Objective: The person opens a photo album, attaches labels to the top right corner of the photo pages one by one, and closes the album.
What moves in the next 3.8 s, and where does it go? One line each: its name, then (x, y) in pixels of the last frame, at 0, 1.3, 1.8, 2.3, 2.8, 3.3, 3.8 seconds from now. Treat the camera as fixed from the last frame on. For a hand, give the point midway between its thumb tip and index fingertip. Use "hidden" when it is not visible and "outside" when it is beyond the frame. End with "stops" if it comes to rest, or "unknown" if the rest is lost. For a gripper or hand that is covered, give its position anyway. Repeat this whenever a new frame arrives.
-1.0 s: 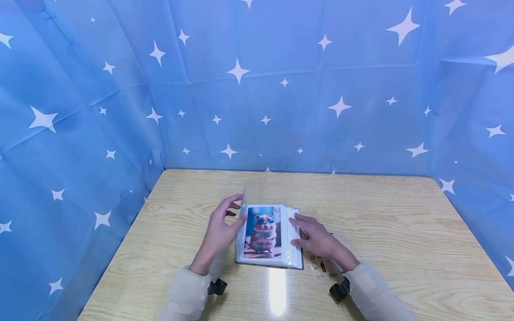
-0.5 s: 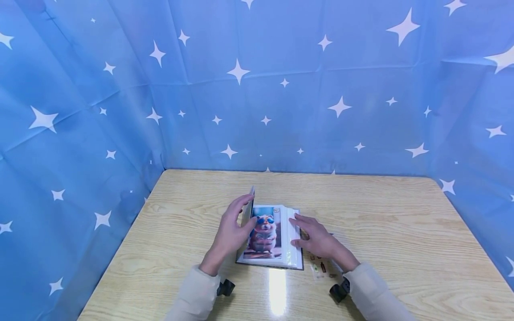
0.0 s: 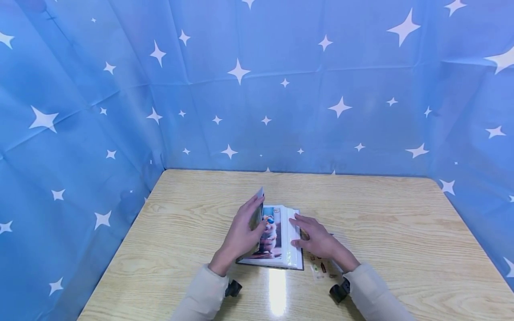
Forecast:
left hand: (271, 210) (289, 221) (295, 227) (291, 234) stops

